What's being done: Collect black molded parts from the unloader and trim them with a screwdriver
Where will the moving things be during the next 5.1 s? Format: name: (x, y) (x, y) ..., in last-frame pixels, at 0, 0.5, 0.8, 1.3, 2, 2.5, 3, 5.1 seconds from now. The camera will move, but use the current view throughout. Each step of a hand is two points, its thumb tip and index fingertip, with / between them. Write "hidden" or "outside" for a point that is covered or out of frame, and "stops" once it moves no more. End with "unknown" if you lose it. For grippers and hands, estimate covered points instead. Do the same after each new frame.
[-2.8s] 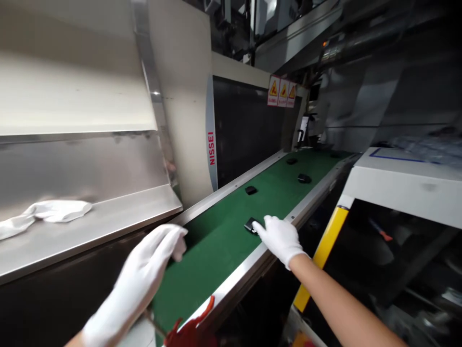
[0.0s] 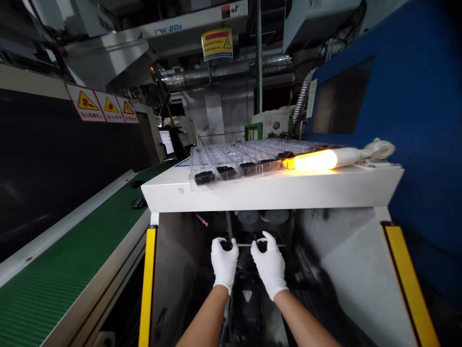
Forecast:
left hand: (232, 239)/(225, 242) (232, 241)/(227, 242) (230, 239)/(224, 243) (236, 241)/(226, 242) (234, 243)/(231, 247) (236, 246)/(231, 243) (236, 249)/(229, 242) outside
right hand: (255, 241)/(263, 232) (256, 242)/(268, 230) (257, 241)/(269, 232) (253, 242)/(271, 233) (257, 244)/(265, 246) (254, 244)/(261, 242) (256, 249)/(264, 241) unknown

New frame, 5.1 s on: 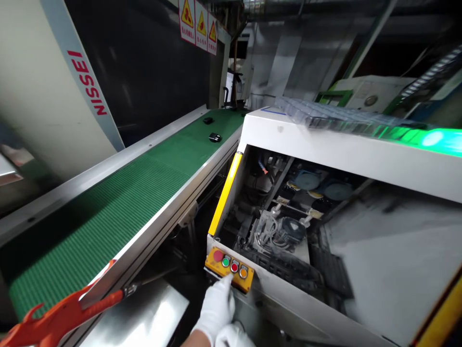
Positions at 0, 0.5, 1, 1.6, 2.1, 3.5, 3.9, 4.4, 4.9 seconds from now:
left hand: (227, 291)/(231, 275) outside outside outside unknown

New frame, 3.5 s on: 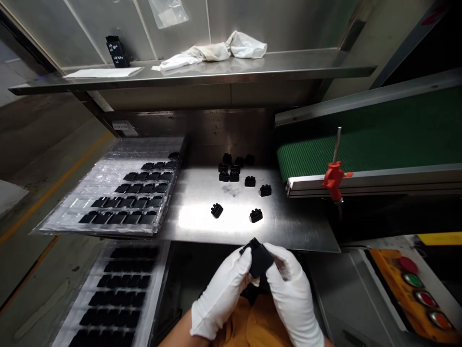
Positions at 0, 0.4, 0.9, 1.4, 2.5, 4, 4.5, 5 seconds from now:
black molded part: (258, 257) (256, 254) (260, 254) (261, 253) (245, 273) (231, 270) (239, 281) (240, 282)
orange air blow gun: (334, 179) (334, 179) (334, 179) (334, 179) (334, 179) hidden (291, 291) (292, 291)
left hand: (251, 249)/(265, 258) (258, 251)/(267, 248) (253, 249)/(265, 248) (257, 249)/(265, 254) (250, 286)/(255, 244) (238, 285)/(236, 270) (246, 288)/(245, 286) (247, 284)/(245, 284)
right hand: (264, 260)/(261, 248) (266, 260)/(261, 248) (269, 258)/(274, 250) (269, 250)/(263, 251) (293, 255)/(300, 237) unknown

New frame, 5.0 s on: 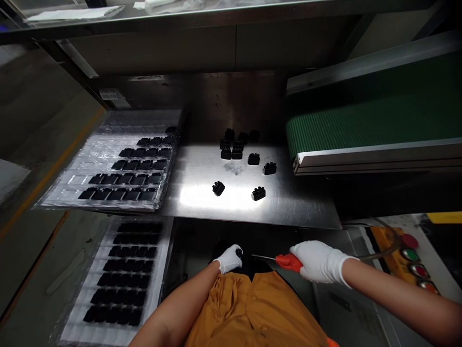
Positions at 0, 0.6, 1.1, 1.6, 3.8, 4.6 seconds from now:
orange air blow gun: (289, 262) (286, 262) (281, 262) (284, 260) (284, 257) (296, 255)
left hand: (245, 256)/(243, 256) (241, 250)/(239, 246) (239, 243)/(235, 247) (249, 244)/(241, 246) (237, 236)/(239, 240) (242, 262)/(249, 255)
right hand: (303, 268)/(300, 266) (299, 268)/(295, 265) (293, 267)/(291, 264) (297, 266)/(295, 263) (294, 261)/(293, 259) (311, 264)/(304, 260)

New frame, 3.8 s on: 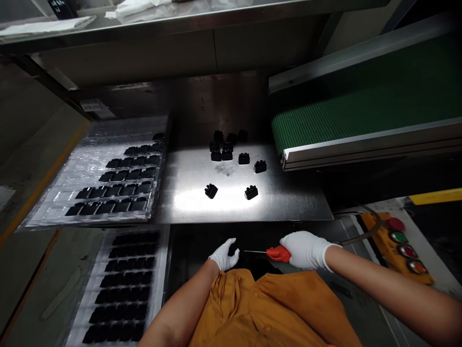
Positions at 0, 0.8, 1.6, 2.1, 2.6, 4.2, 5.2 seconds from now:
black molded part: (233, 249) (244, 255) (233, 248) (229, 246) (214, 235) (226, 244) (236, 247)
orange air blow gun: (279, 254) (290, 250) (287, 255) (297, 256) (357, 224) (338, 147) (338, 147)
left hand: (234, 238)/(236, 241) (241, 263)/(247, 255) (240, 241)/(233, 242) (230, 242)/(232, 237) (206, 227)/(216, 226) (219, 221)/(237, 220) (230, 233)/(244, 234)
right hand: (289, 257)/(289, 255) (306, 258)/(300, 254) (295, 258)/(296, 256) (304, 255)/(286, 242) (328, 218)/(327, 191) (245, 242)/(233, 224) (236, 251)/(246, 261)

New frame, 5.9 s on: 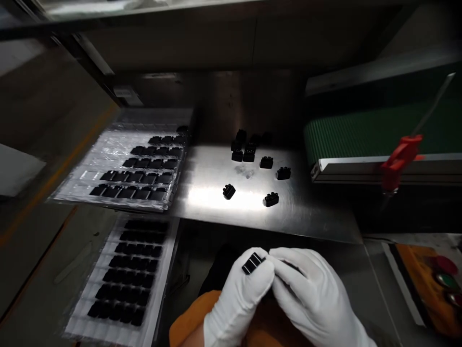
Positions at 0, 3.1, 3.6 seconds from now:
orange air blow gun: (399, 163) (399, 163) (405, 153)
left hand: (274, 263)/(272, 269) (277, 200)/(265, 187) (278, 198)/(276, 191)
right hand: (280, 275)/(267, 260) (397, 184)/(436, 166) (386, 157)/(388, 148)

